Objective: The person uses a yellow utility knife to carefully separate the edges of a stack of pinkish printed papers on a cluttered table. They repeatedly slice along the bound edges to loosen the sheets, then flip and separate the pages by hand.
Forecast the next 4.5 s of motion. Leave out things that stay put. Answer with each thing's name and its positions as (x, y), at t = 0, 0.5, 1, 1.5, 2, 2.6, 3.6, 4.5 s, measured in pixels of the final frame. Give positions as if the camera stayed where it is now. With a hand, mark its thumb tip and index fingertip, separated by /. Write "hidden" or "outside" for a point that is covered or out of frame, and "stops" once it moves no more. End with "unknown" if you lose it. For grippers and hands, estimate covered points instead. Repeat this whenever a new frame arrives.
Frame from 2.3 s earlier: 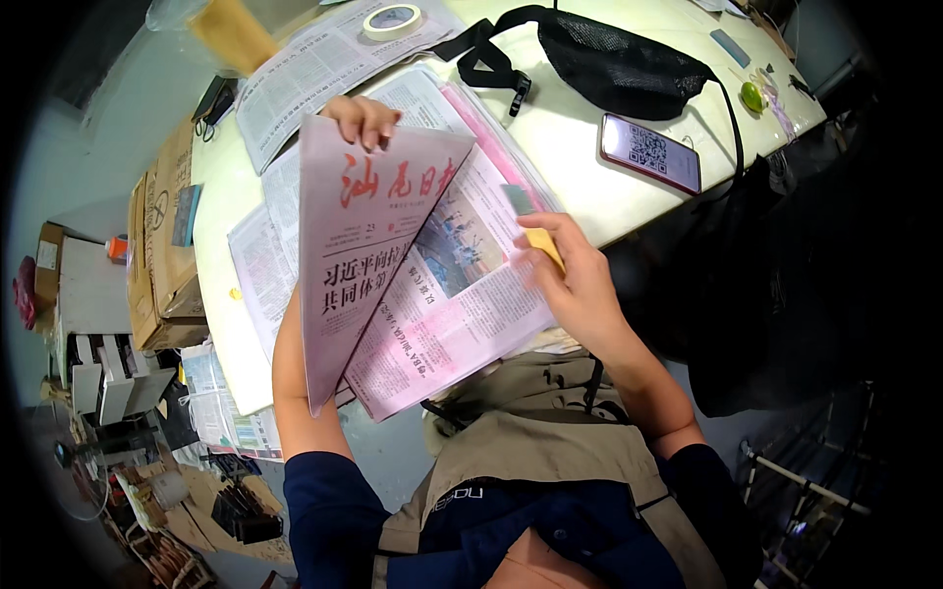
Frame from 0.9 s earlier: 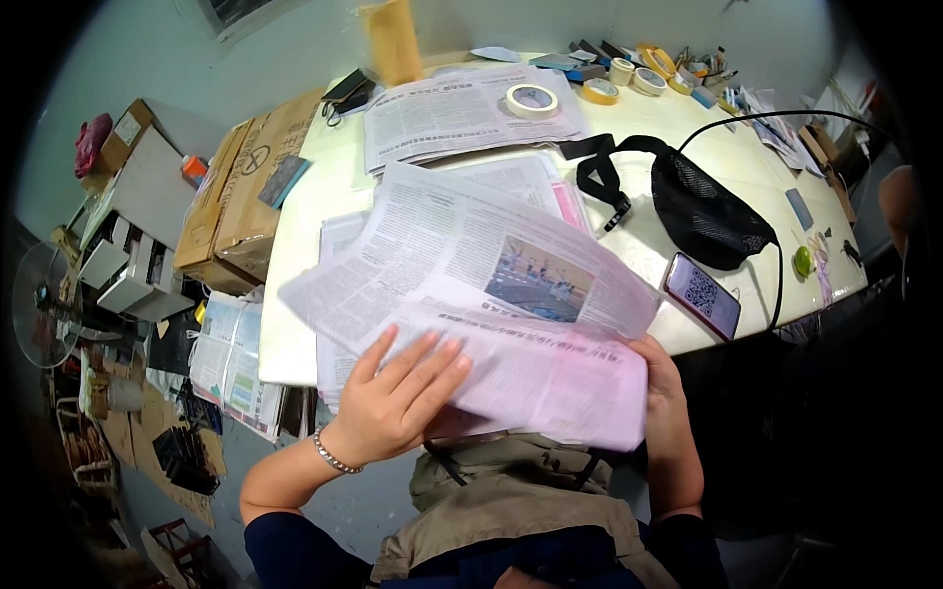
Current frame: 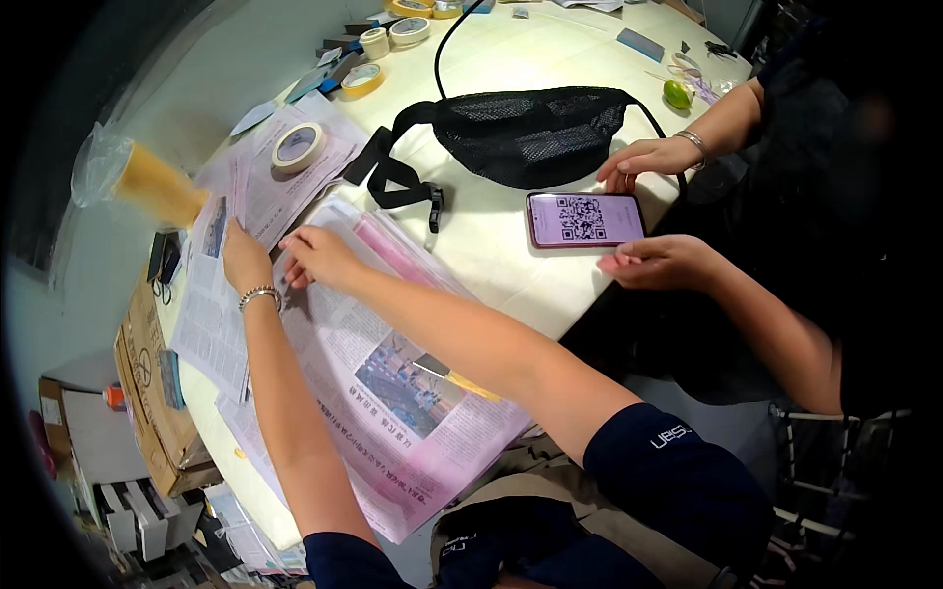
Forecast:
pinkish newspaper sheet: (217, 280) (222, 242) (242, 216) stops
white masking tape roll: (298, 146) (290, 148) (353, 51) (294, 118) (303, 145) stops
left hand: (243, 236)/(234, 220) (260, 209)/(248, 187) (281, 218)/(297, 188) (328, 206)/(288, 185) (327, 210)/(296, 189) (318, 213)/(292, 193) (298, 203)/(286, 192) (299, 205)/(289, 193)
right hand: (289, 239)/(283, 246) (311, 150)/(305, 141) (344, 72)/(353, 71) (305, 146)/(302, 132) (318, 189)/(314, 168) (547, 61)/(570, 57) (443, 361)/(439, 344) (516, 302)/(541, 254)

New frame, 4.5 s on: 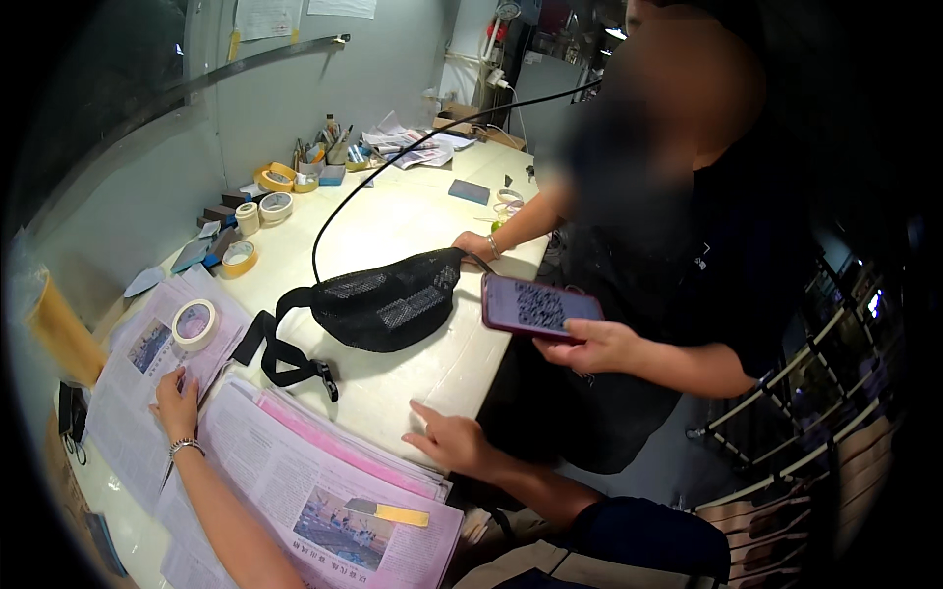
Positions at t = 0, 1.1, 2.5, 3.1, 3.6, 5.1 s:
right hand: (408, 444)/(416, 401) (382, 494)/(377, 490) (614, 231)/(636, 232) (503, 370)/(500, 354) (358, 482)/(351, 478) (350, 476)/(349, 476)

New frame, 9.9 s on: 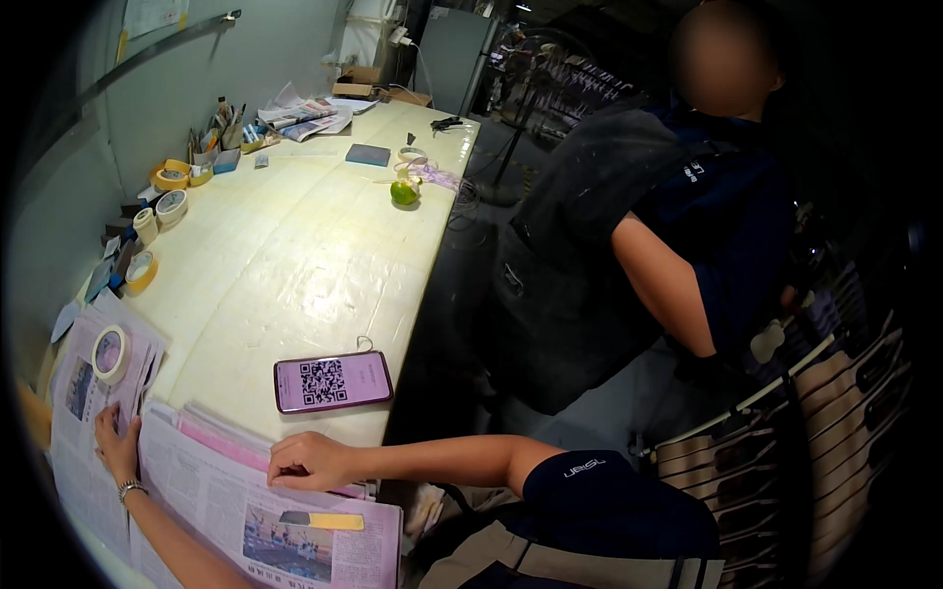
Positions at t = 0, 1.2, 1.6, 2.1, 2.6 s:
left hand: (135, 424)/(115, 406) (136, 426)/(117, 407) (134, 424)/(115, 406) (115, 409)/(102, 399) (71, 370)/(80, 426)

